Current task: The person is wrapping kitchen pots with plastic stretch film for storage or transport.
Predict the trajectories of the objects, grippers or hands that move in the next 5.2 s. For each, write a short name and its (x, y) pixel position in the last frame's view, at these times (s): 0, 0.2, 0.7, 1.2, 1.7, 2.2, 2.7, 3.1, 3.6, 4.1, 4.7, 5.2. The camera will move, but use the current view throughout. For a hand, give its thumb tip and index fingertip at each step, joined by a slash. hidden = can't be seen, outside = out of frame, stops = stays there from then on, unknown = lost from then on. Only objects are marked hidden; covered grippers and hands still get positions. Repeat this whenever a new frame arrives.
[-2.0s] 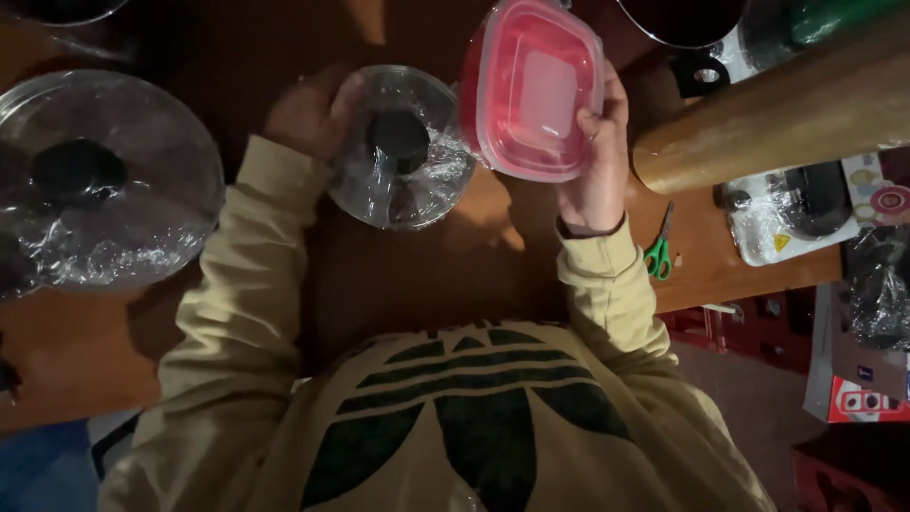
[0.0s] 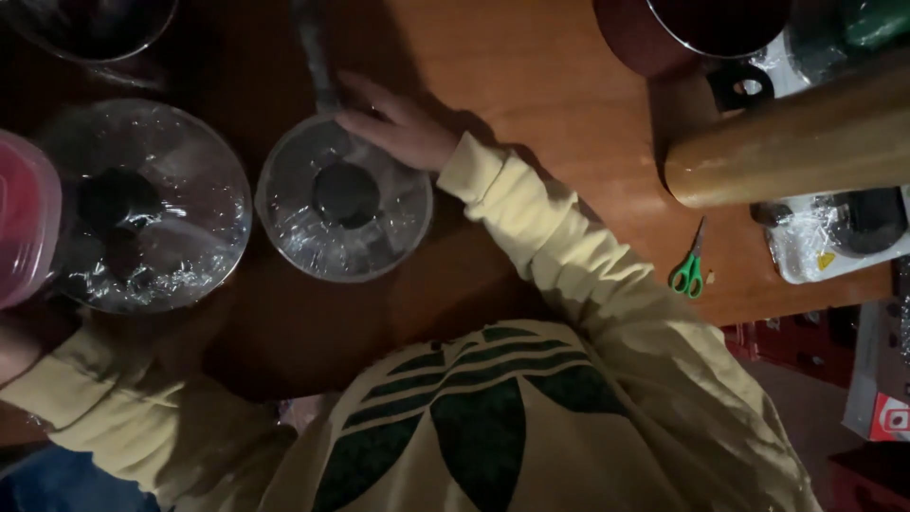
pink plastic food container: hidden hidden (112, 87) (107, 69) (100, 44) stops
small film-wrapped saucepan with glass lid: (344, 196) (316, 207) (257, 158) stops
roll of stretch film: (796, 142) (796, 142) (796, 142) (796, 142) (796, 142) outside outside outside outside stops
maroon pot with two black handles: (694, 28) (694, 28) (694, 28) (694, 28) (694, 28) (694, 28) (694, 28) (694, 28) (694, 28) (653, 16) (737, 93) (730, 106)
right hand: (348, 118)/(351, 74) (328, 116)/(322, 81) (386, 87)/(374, 55) (656, 210)/(674, 172) (775, 195)/outside (724, 151)/(873, 106) (652, 134)/(718, 70) (414, 15)/outside (459, 3)/outside (586, 149)/(583, 140) (736, 91)/outside (683, 73)/outside

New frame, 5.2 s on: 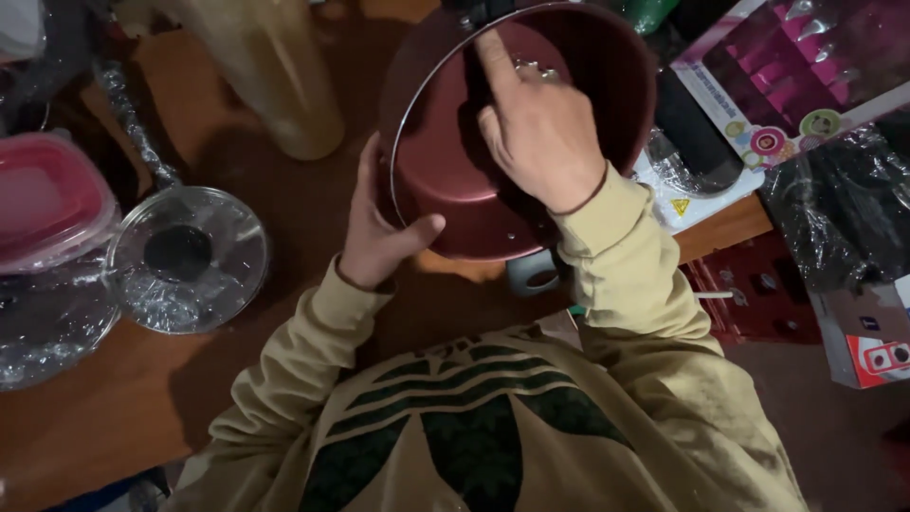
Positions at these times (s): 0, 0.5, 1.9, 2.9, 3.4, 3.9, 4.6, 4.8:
maroon pot with two black handles: (519, 128) (469, 118) (364, 120) (368, 199) (396, 253) (367, 254) (355, 255) (353, 258)
left hand: (436, 221)/(382, 129) (404, 206)/(347, 133) (330, 202)/(220, 157) (301, 213)/(284, 139) (323, 228)/(344, 208) (309, 247)/(274, 191) (223, 228)/(241, 216) (220, 231)/(239, 219)
right hand: (491, 112)/(491, 16) (442, 203)/(411, 186) (420, 275)/(422, 228) (454, 303)/(455, 295) (438, 216)/(440, 214) (400, 212)/(402, 186) (474, 194)/(460, 166) (466, 213)/(450, 186)

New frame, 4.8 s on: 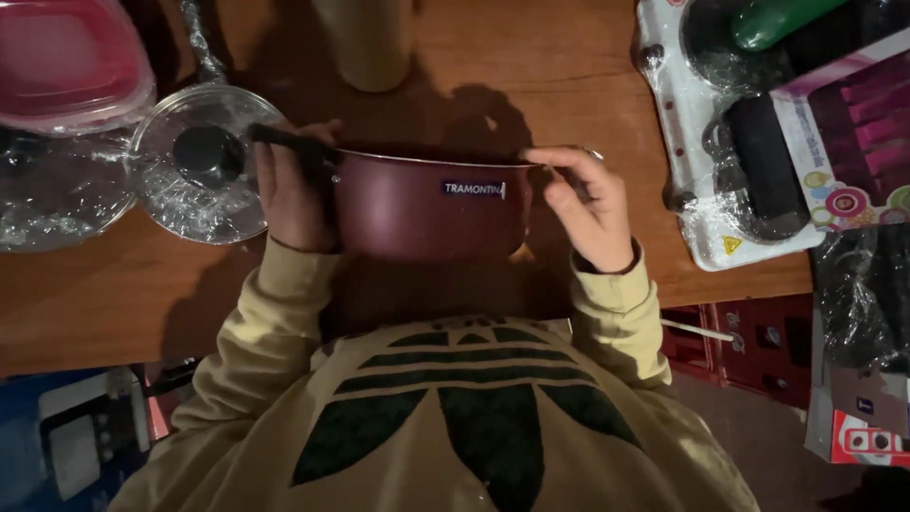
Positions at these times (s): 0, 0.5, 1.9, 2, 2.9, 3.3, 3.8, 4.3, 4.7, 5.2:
maroon pot with two black handles: (434, 202) (427, 203) (457, 206) (458, 206) (467, 210) (474, 214) (468, 181) (487, 144) (483, 135) (483, 135)
green-handled scissors: (611, 227) (611, 227) (611, 227) (611, 227) (611, 227) (611, 227) (611, 227) (609, 235) (582, 264) (413, 289)
left hand: (278, 133)/(298, 126) (284, 154)/(280, 127) (457, 281)/(440, 263) (459, 283)/(441, 264) (456, 299)/(459, 284) (453, 308)/(458, 291) (439, 280)/(451, 268) (445, 232)/(459, 227) (467, 285)/(472, 243) (423, 305)/(431, 279)
right hand: (543, 189)/(535, 156) (480, 209)/(507, 190) (505, 287)/(502, 244) (486, 288)/(503, 248) (475, 312)/(495, 283) (511, 313)/(510, 291) (606, 240)/(625, 209) (591, 257)/(615, 214) (580, 277)/(579, 263) (441, 302)/(408, 260)

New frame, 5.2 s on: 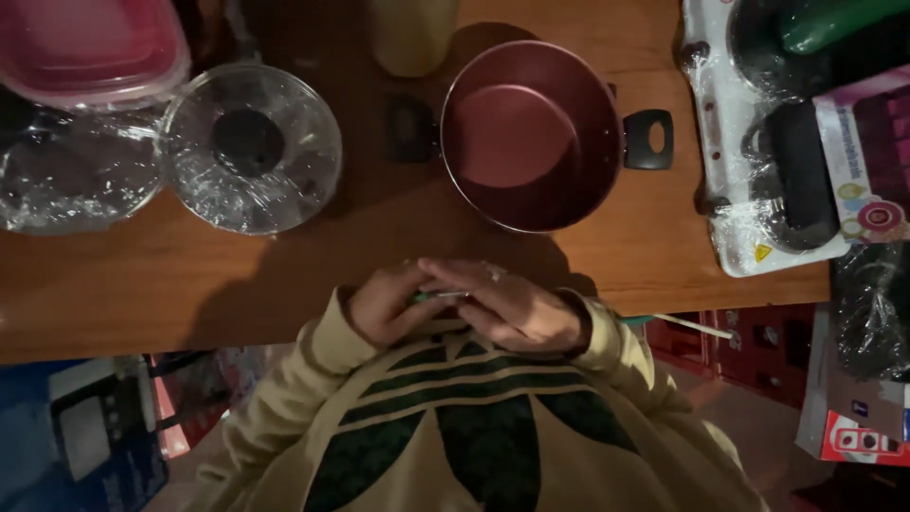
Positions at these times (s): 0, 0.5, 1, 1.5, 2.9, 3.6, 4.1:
roll of stretch film: (412, 34) (412, 34) (412, 34) (412, 34) (412, 34) (412, 34) outside
maroon pot with two black handles: (530, 137) (550, 136) (578, 142) (554, 135) (543, 132) (550, 133) (557, 123)
green-handled scissors: (441, 296) (178, 256) (184, 239) (141, 248) stops
left hand: (441, 303)/(451, 277) (191, 267)/(160, 256) (175, 255)/(162, 228) (453, 244)/(454, 194) (455, 209)/(461, 193) outside outside
right hand: (463, 305)/(435, 263) (512, 247)/(527, 201) (526, 233)/(533, 207) (503, 233)/(523, 210) (543, 315)/(532, 286) (547, 276)/(573, 234) (558, 221)/(559, 205)

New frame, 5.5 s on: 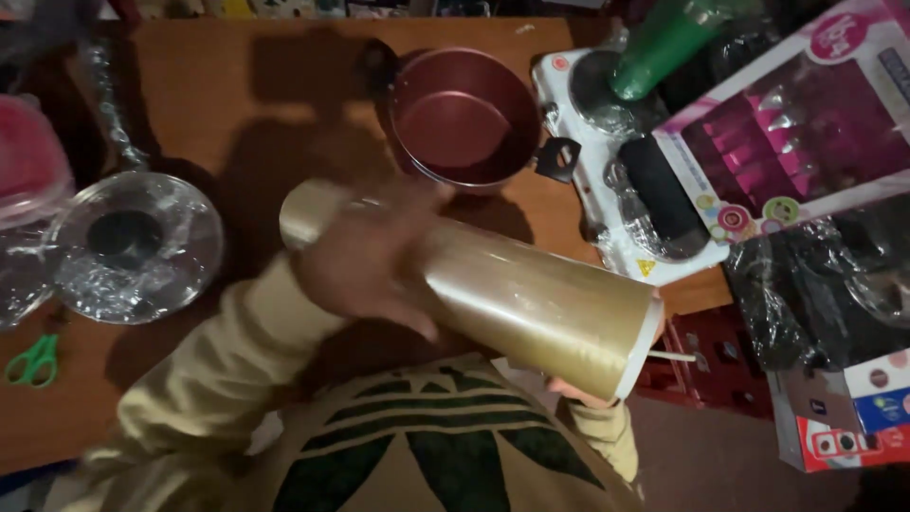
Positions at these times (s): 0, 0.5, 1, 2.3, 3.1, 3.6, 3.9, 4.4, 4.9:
roll of stretch film: (476, 289) (448, 286) (412, 333) (433, 318) stops
maroon pot with two black handles: (465, 118) (465, 118) (465, 118) (465, 118) (458, 137) (454, 177) (452, 177) (447, 175) (443, 172)
left hand: (428, 334)/(440, 188) (359, 294)/(359, 231) (283, 353)/(298, 316) (331, 310)/(317, 242) (412, 188)/(413, 177) (444, 203)/(441, 182) (446, 196)/(443, 174) (421, 181)/(432, 174) (414, 174)/(426, 173)
right hand: (581, 353)/(607, 269) (545, 359)/(579, 298) (571, 356)/(583, 276) (639, 153)/(652, 136) (519, 202)/(498, 187) (488, 215)/(496, 182) (463, 200)/(488, 187) (488, 182)/(474, 173) (490, 172)/(476, 165)

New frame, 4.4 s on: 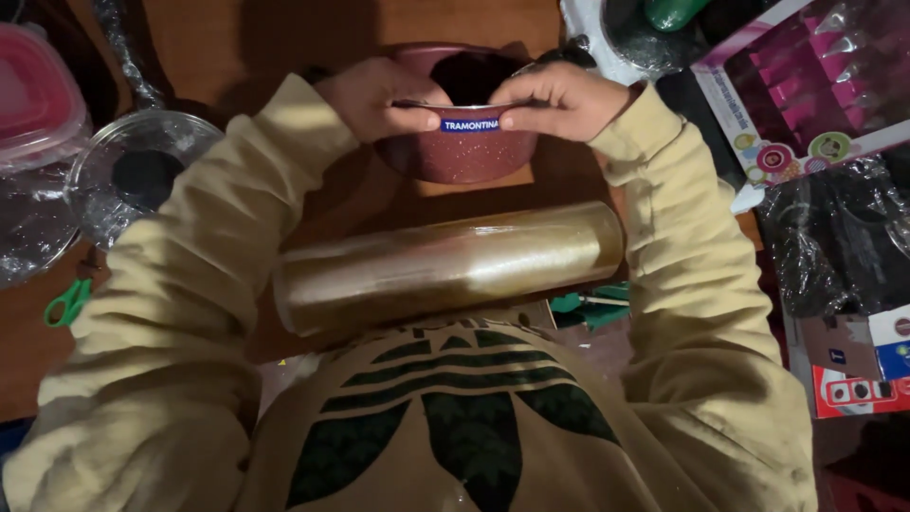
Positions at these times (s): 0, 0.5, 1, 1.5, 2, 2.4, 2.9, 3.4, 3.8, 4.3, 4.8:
roll of stretch film: (449, 267) (449, 267) (449, 267) (449, 267) (449, 267) (449, 267) (449, 267) (449, 267) (449, 267) (449, 267) (448, 289)
maroon pot with two black handles: (458, 114) (454, 111) (450, 110) (449, 113) (454, 114) (456, 107) (459, 117) (444, 118) (435, 91) (426, 91) (341, 95)
left hand: (431, 127)/(444, 120) (423, 120)/(436, 119) (421, 122)/(436, 119) (424, 125)/(436, 120) (440, 135)/(437, 125) (454, 127)/(441, 116) (442, 141)/(434, 131) (427, 149)/(438, 140) (424, 178)/(433, 167) (381, 152)/(389, 150) (332, 167)/(326, 162)
right hand: (505, 126)/(489, 117) (507, 114)/(491, 107) (505, 125)/(488, 113) (487, 130)/(493, 121) (490, 127)/(489, 120) (480, 130)/(489, 114) (476, 142)/(473, 133) (489, 151)/(474, 139) (488, 168)/(472, 160) (530, 205)/(518, 170) (582, 269)/(585, 230)

